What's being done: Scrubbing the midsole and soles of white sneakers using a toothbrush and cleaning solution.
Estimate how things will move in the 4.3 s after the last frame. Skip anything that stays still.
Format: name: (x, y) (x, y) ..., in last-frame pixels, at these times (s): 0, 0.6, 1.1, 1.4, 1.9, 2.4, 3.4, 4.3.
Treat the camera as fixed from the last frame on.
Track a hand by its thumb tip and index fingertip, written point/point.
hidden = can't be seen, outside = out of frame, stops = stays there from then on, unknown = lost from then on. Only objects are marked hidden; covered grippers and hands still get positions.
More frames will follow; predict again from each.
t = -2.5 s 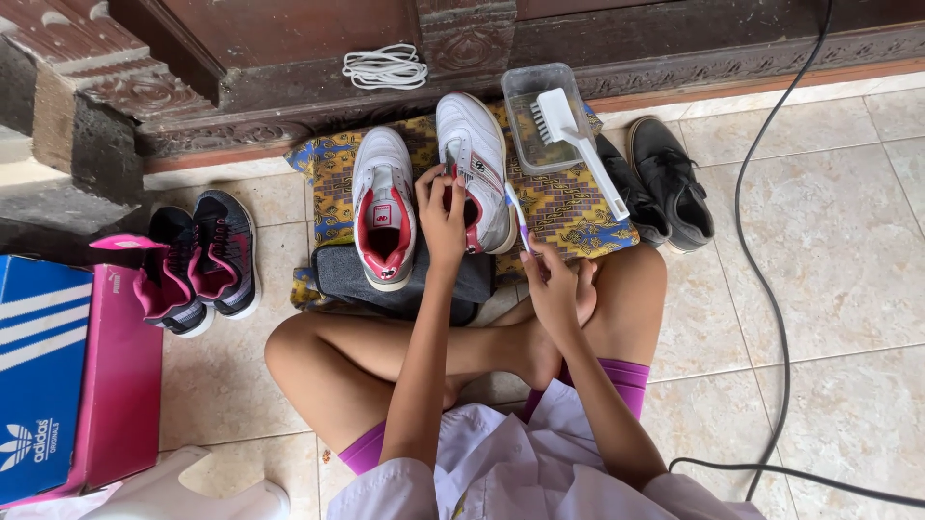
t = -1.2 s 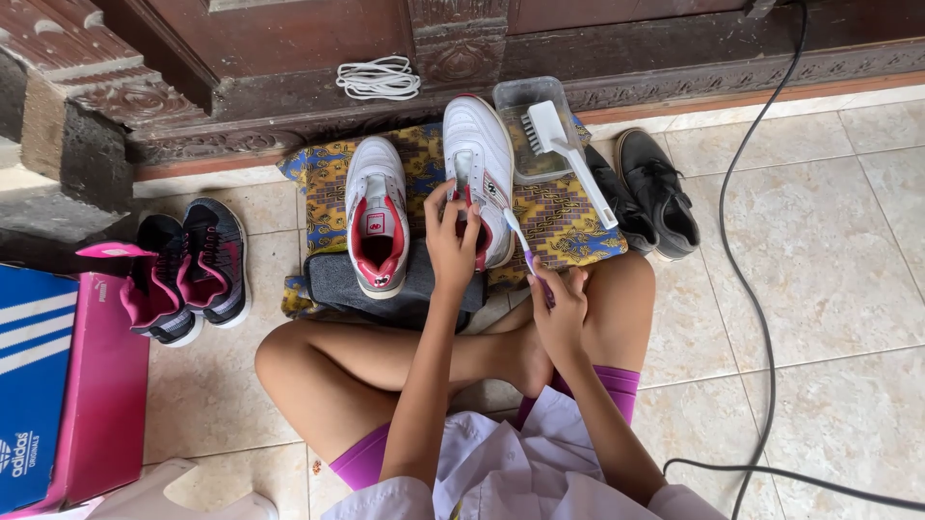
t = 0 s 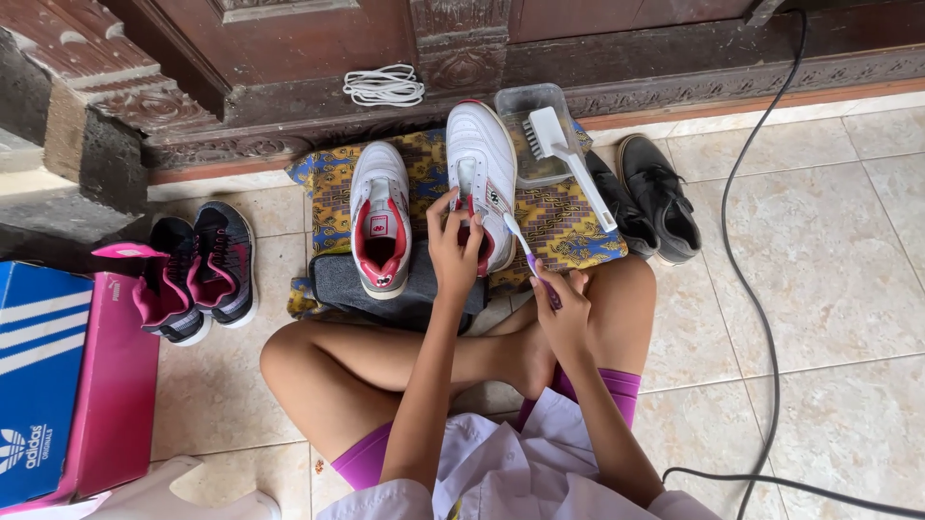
purple and white toothbrush: (533, 264) (519, 199) (537, 255) (525, 228) (520, 248) (515, 219) (515, 216) (524, 245)
right hand: (536, 280)/(536, 274) (519, 213)/(519, 206) (540, 270)/(540, 266) (525, 248)/(525, 240) (523, 264)/(523, 255) (522, 237)/(518, 231) (528, 233)/(522, 230) (530, 261)/(528, 253)

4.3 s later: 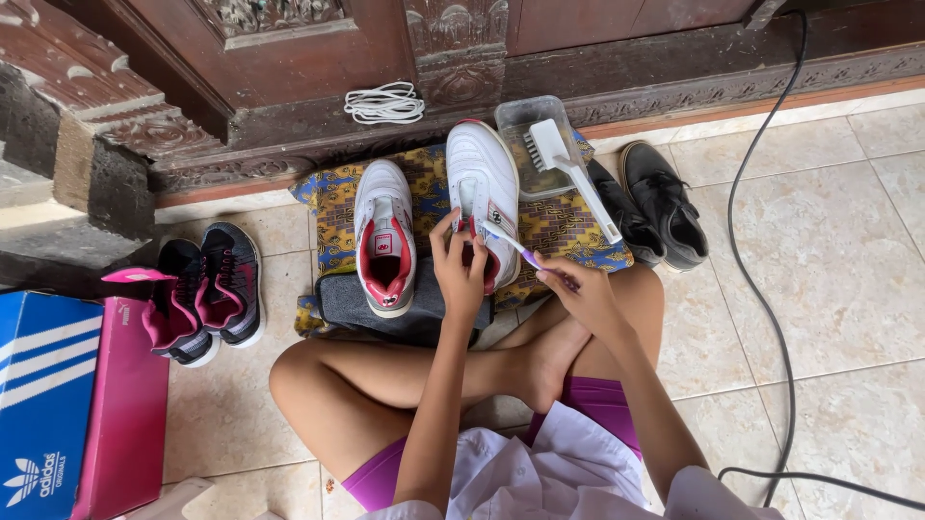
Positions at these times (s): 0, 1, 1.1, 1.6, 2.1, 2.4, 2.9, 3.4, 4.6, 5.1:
white sneaker with red lining: (483, 201) (484, 202) (485, 202) (472, 205) (468, 205) (466, 208) (464, 209) (475, 207) (490, 200) (496, 200)
purple and white toothbrush: (530, 259) (544, 232) (548, 241) (529, 232) (528, 275) (522, 242) (523, 270) (530, 242) (541, 167) (555, 133)
left hand: (477, 236)/(474, 244) (479, 235)/(475, 244) (480, 237)/(477, 246) (463, 241)/(460, 253) (460, 242)/(459, 253) (456, 244)/(455, 255) (456, 245)/(454, 257) (471, 247)/(467, 258) (487, 247)/(478, 259) (475, 226)/(476, 235)
right hand: (538, 275)/(534, 267) (548, 251)/(546, 242) (551, 261)/(550, 254) (530, 252)/(531, 246) (532, 288)/(532, 286) (520, 259)/(518, 251) (522, 285)/(521, 277) (527, 261)/(531, 252) (539, 184)/(539, 204) (517, 160)/(546, 175)

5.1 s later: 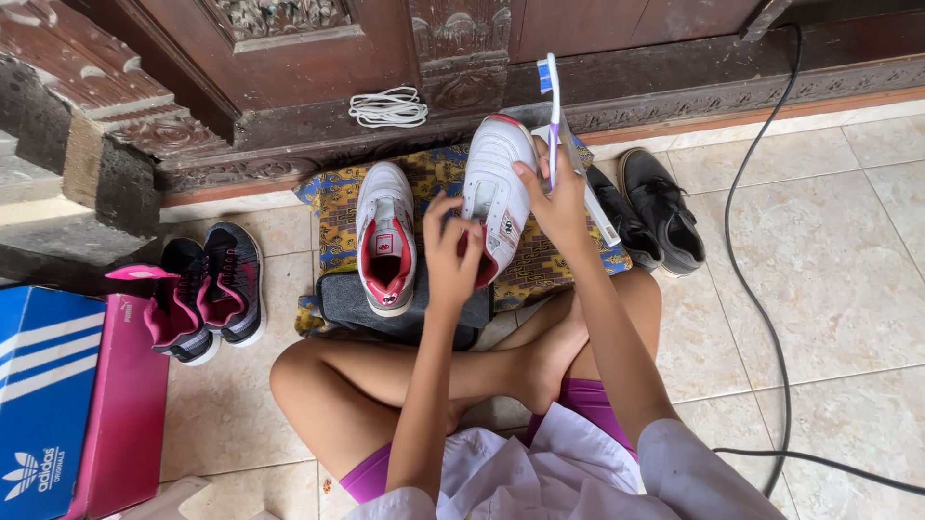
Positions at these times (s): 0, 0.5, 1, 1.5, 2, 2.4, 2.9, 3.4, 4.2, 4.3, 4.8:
white sneaker with red lining: (496, 199) (480, 211) (480, 212) (478, 213) stops
purple and white toothbrush: (554, 134) (527, 146) (544, 204) (527, 225) (539, 246) (537, 210) (546, 241) (530, 201) (523, 206) (527, 214) (528, 204)
left hand: (475, 225)/(476, 234) (481, 132)/(496, 125) (469, 128)/(492, 135) (463, 130)/(488, 143) (458, 129)/(484, 141) (458, 135)/(483, 147) (455, 137)/(481, 150) (457, 140)/(482, 152) (446, 141)/(479, 157) (447, 142)/(479, 156) (458, 141)/(490, 158)
right hand: (517, 161)/(545, 175) (490, 179)/(524, 192) (558, 220)/(536, 230) (531, 239)/(540, 250) (539, 256)/(549, 266) (540, 220)/(550, 235) (544, 250)/(555, 263) (534, 210)/(545, 230) (531, 216)/(539, 241) (532, 224)/(541, 250) (534, 214)/(546, 242)

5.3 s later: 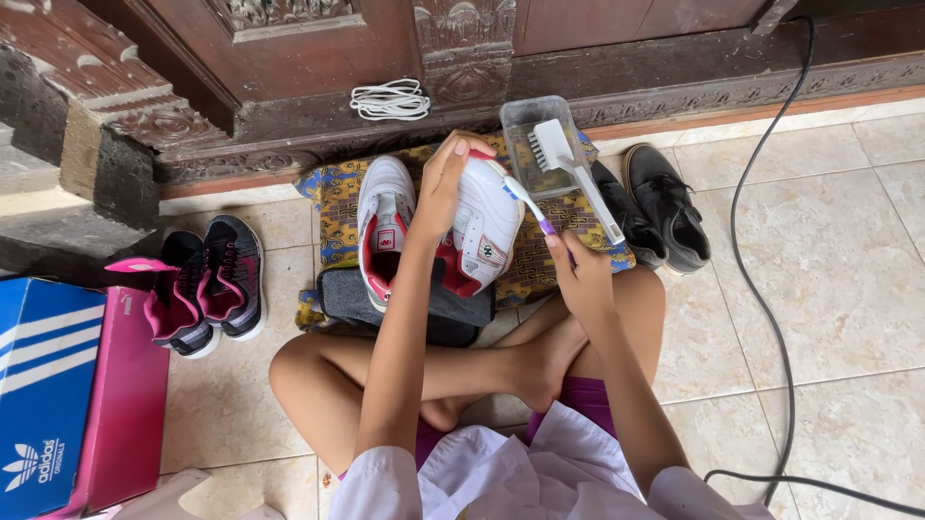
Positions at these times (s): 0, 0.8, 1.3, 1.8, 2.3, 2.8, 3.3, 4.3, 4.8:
purple and white toothbrush: (548, 227) (553, 195) (549, 183) (533, 178) (544, 244) (542, 222) (549, 236) (537, 232) (540, 247)
left hand: (457, 142)/(493, 158) (422, 154)/(494, 133) (423, 156)/(480, 119) (434, 146)/(500, 140) (459, 135)/(493, 143) (482, 132)/(515, 144) (479, 134)/(511, 145) (470, 134)/(502, 145) (458, 134)/(490, 142)
right hand: (551, 239)/(563, 266) (564, 209)/(560, 206) (564, 192)/(557, 190) (542, 191)/(541, 186) (544, 257)/(550, 248) (542, 237)/(551, 228) (548, 249)/(558, 240) (540, 245)/(544, 230) (544, 256)/(534, 235)

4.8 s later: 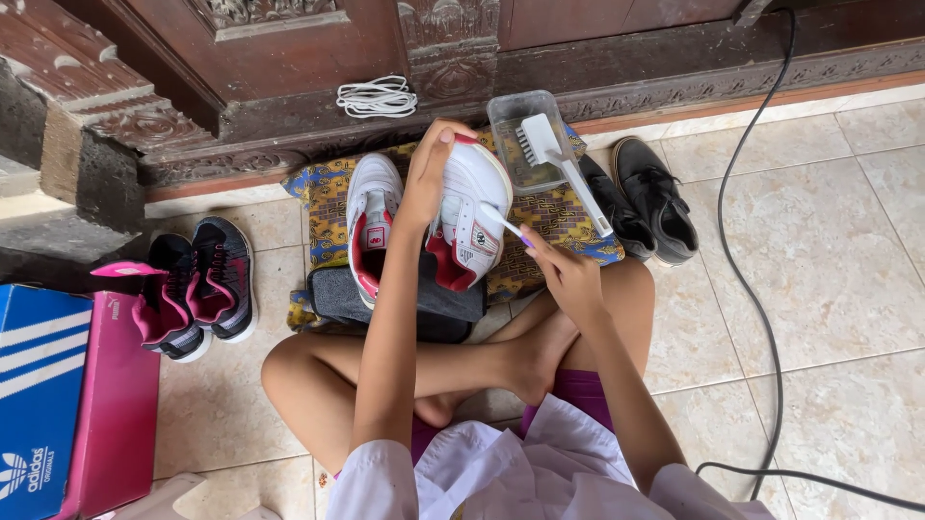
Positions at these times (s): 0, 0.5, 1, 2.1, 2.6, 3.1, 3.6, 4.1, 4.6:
purple and white toothbrush: (528, 241) (510, 214) (537, 249) (538, 249) (513, 207) (542, 232) (527, 214) (526, 218) (541, 227)
right hand: (532, 251)/(521, 229) (519, 224)/(505, 200) (537, 259)/(528, 238) (538, 259)/(533, 240) (518, 215)/(509, 191) (546, 245)/(543, 224) (535, 226)/(528, 201) (530, 228)/(524, 206) (546, 240)/(541, 216)

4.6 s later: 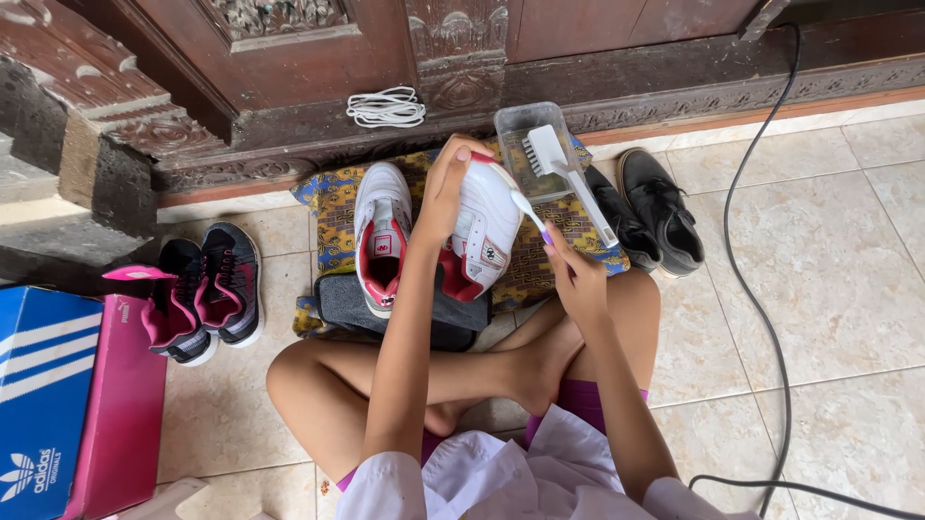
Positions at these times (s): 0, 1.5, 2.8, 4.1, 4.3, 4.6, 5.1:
purple and white toothbrush: (548, 237) (543, 202) (557, 252) (542, 234) (552, 249) (542, 233) (539, 216)
left hand: (460, 146)/(492, 156) (481, 148)/(511, 160) (463, 142)/(499, 154) stops
right hand: (552, 251)/(547, 227) (548, 215)/(543, 188) (559, 262)/(555, 243) (545, 244)/(537, 219) (553, 259)/(546, 237) (543, 244)/(538, 222) (545, 231)/(540, 208)

